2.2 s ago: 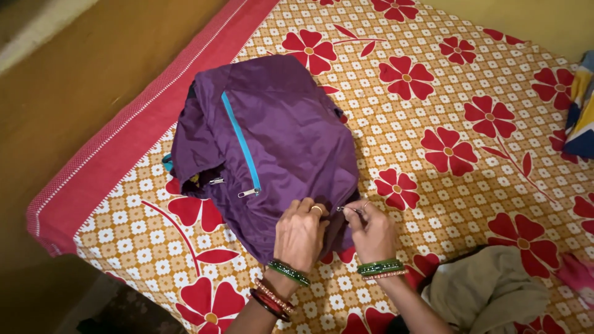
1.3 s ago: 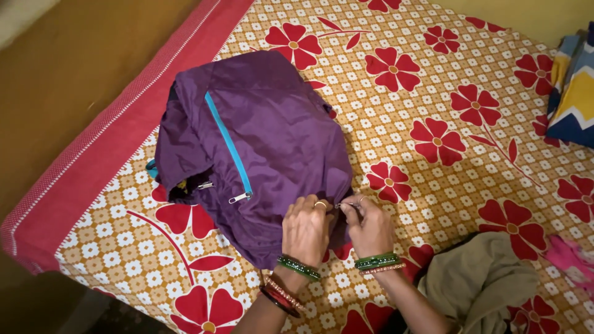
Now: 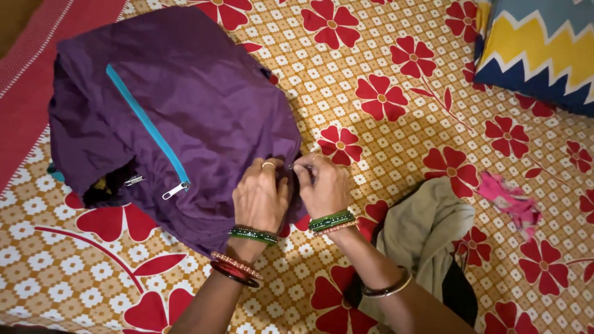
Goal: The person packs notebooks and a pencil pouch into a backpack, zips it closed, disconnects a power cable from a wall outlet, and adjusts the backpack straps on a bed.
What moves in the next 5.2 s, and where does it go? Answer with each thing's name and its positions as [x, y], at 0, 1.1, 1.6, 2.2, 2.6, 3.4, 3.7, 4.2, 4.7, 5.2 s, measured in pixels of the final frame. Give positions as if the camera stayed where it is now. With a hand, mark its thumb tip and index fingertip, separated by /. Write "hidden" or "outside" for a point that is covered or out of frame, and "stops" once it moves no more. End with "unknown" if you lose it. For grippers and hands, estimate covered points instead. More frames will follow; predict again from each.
purple backpack: [178, 121] [170, 126] [172, 136] [175, 140] [178, 140] [176, 139] [176, 135] [185, 134] [190, 141] [188, 141]
left hand: [283, 177]/[277, 164] [290, 183]/[280, 160] [286, 180]/[278, 172] [295, 175]/[281, 162] [293, 175]/[283, 170] [294, 159]/[283, 151] [296, 156]/[284, 148] [297, 155]/[287, 149] [297, 159]/[286, 155] [282, 170]/[270, 160]
right hand: [298, 165]/[300, 163] [297, 165]/[300, 163] [298, 164]/[301, 161] [304, 163]/[304, 159] [305, 150]/[303, 148] [301, 141]/[301, 138] [297, 124]/[297, 122] [284, 98]/[285, 98] [279, 95]/[282, 97] [286, 108]/[286, 97]

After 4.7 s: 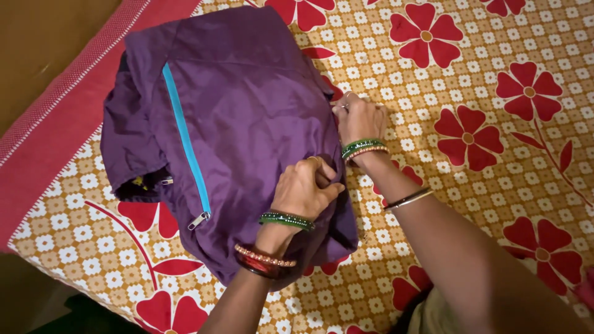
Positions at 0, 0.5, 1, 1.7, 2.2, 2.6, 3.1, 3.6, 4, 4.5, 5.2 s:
purple backpack: [232, 139] [229, 142] [234, 139] [241, 140] [267, 182] [248, 276] outside outside outside outside outside
left hand: [338, 188]/[327, 180] [318, 195]/[309, 180] [236, 194]/[177, 186] [205, 192]/[204, 190] [84, 77]/[106, 81] unknown
right hand: [338, 105]/[340, 107] [342, 121]/[345, 108] [323, 165]/[362, 148] [343, 136]/[339, 128] outside outside/[458, 51] outside/[533, 260] [540, 288]/outside [471, 266]/[498, 236] [518, 323]/[533, 277] unknown

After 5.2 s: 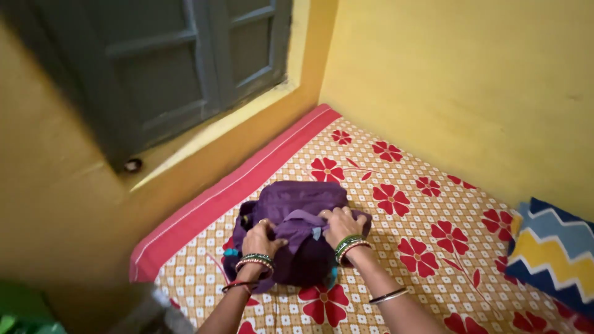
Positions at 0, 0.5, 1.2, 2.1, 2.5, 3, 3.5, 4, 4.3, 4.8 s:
left hand: [285, 243]/[272, 230] [274, 248]/[266, 236] [283, 225]/[263, 207] [281, 220]/[264, 224] [267, 213]/[257, 222] [271, 214]/[258, 220] [272, 212]/[251, 220] [272, 208]/[261, 208] [273, 205]/[262, 212] [276, 216]/[264, 222]
right hand: [328, 233]/[321, 217] [327, 240]/[320, 228] [336, 242]/[325, 236] [333, 243]/[326, 233] [335, 221]/[343, 205] [321, 230]/[341, 224] [339, 217]/[337, 217] [338, 218]/[340, 216] [322, 215]/[330, 205] [307, 229]/[314, 216]

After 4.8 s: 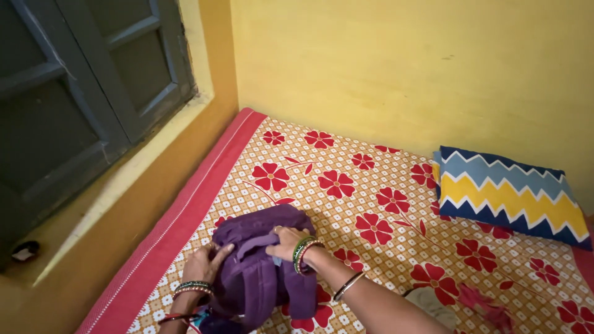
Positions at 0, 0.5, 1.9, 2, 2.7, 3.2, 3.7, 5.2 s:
purple backpack: [260, 265] [255, 267] [256, 266] [257, 266] [268, 264] [266, 270] [273, 265] [269, 272]
left hand: [231, 246]/[219, 255] [247, 245]/[246, 238] [243, 246]/[234, 243] [240, 237]/[231, 237] [241, 220]/[234, 225] [255, 245]/[251, 249] [262, 238]/[259, 240] [233, 239]/[223, 247]
right hand: [268, 251]/[272, 234] [276, 244]/[276, 237] [291, 268]/[290, 259] [295, 261]/[293, 248] [303, 215]/[297, 206] [267, 225]/[252, 219] [269, 259]/[268, 228] [277, 270]/[267, 261]

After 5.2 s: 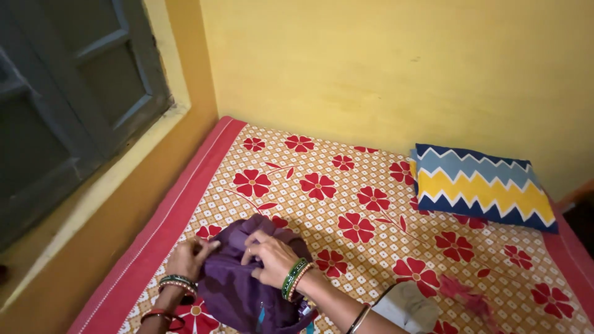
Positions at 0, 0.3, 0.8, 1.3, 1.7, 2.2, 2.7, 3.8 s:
purple backpack: [252, 276] [249, 283] [247, 296] [237, 300] [237, 303] [251, 297] [270, 300] [274, 292]
left hand: [217, 246]/[208, 255] [205, 251]/[205, 250] [204, 273]/[202, 265] [200, 266]/[195, 261] [203, 276]/[199, 273] [235, 238]/[229, 236] [258, 248]/[251, 246] [250, 258]/[246, 254]
right hand: [258, 273]/[248, 265] [254, 252]/[244, 239] [256, 249]/[251, 240] [248, 292]/[254, 258] [268, 279]/[263, 263] [276, 265]/[291, 246] [300, 284]/[307, 268] [303, 282]/[303, 271]

